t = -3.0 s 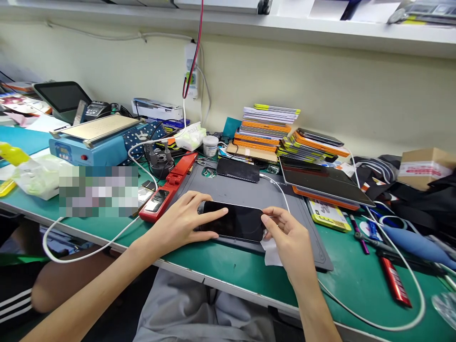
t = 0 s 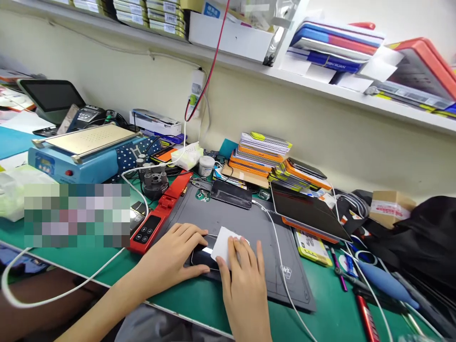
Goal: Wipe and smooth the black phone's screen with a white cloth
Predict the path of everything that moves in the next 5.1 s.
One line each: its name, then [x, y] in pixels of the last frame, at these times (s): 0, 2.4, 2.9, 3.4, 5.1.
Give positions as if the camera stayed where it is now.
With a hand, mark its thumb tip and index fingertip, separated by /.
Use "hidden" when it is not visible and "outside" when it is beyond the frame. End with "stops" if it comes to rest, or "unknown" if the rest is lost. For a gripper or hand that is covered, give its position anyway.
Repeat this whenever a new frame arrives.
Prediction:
white cloth: [226, 244] [236, 264] [252, 274] [269, 284] hidden
left hand: [205, 266]/[204, 248] [211, 265]/[208, 242] [140, 211]/[183, 202] [139, 223]/[172, 205] [150, 219]/[177, 205]
right hand: [223, 271]/[230, 249] [238, 271]/[239, 256] unknown

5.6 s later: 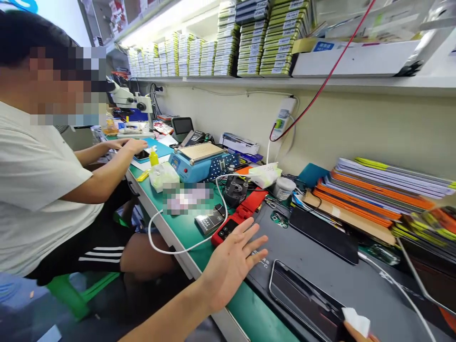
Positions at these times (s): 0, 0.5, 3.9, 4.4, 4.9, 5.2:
black smartphone with silver edge: [308, 302] [308, 302] [308, 302] [308, 302] [308, 302] [314, 321]
white cloth: hidden [351, 322] [303, 272] [317, 312] outside outside
left hand: [244, 235]/[250, 218] [234, 230]/[246, 219] [233, 224]/[248, 221] [240, 229]/[246, 224] [294, 315]/[307, 285] [304, 331]/[311, 286]

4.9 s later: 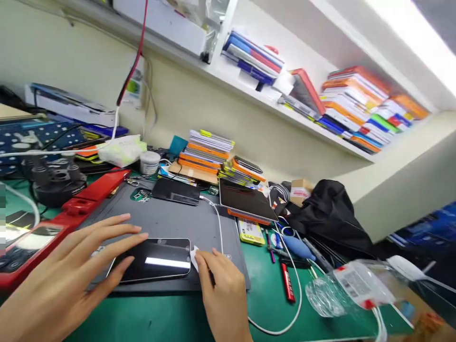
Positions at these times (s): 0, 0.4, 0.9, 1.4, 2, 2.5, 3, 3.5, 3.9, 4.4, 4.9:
black smartphone with silver edge: [150, 260] [155, 255] [150, 254] [151, 252] [152, 249] [154, 257] [157, 254] stops
left hand: [135, 265]/[146, 233] [150, 268]/[156, 230] [145, 268]/[150, 232] [145, 264]/[152, 235] [148, 273]/[155, 228] unknown
right hand: [201, 256]/[193, 251] [210, 243]/[209, 234] [189, 260]/[181, 257] [199, 267]/[182, 261] [191, 243]/[189, 232] [188, 242]/[187, 241] [193, 239]/[190, 242] [191, 236]/[190, 242] [194, 237]/[192, 238] stops

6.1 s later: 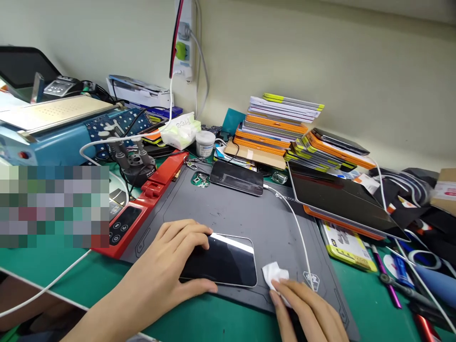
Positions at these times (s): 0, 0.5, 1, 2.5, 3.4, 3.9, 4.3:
white cloth: hidden hidden [245, 270] [251, 269] [243, 260] [190, 236] [223, 259]
left hand: [210, 275]/[204, 250] [179, 234]/[192, 230] [178, 235]/[191, 232] [193, 238]/[201, 234] [152, 230]/[174, 215] [153, 233]/[177, 215] [167, 236]/[184, 227]

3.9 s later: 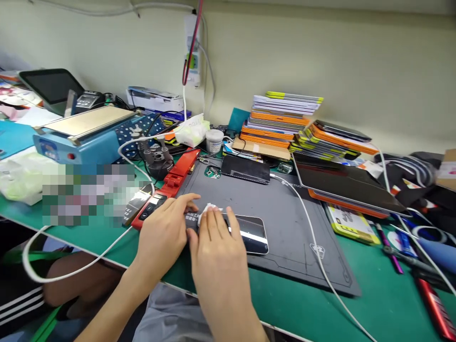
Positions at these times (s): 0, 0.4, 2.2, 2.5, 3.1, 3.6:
white cloth: [209, 213] [238, 229] hidden [260, 249] [264, 255] [303, 245]
left hand: [179, 212]/[197, 197] [190, 214]/[203, 207] [193, 244]/[206, 232] [191, 246]/[205, 234] [190, 247]/[210, 237] [190, 248]/[209, 239]
right hand: [192, 227]/[203, 209] [233, 246]/[229, 225] unknown

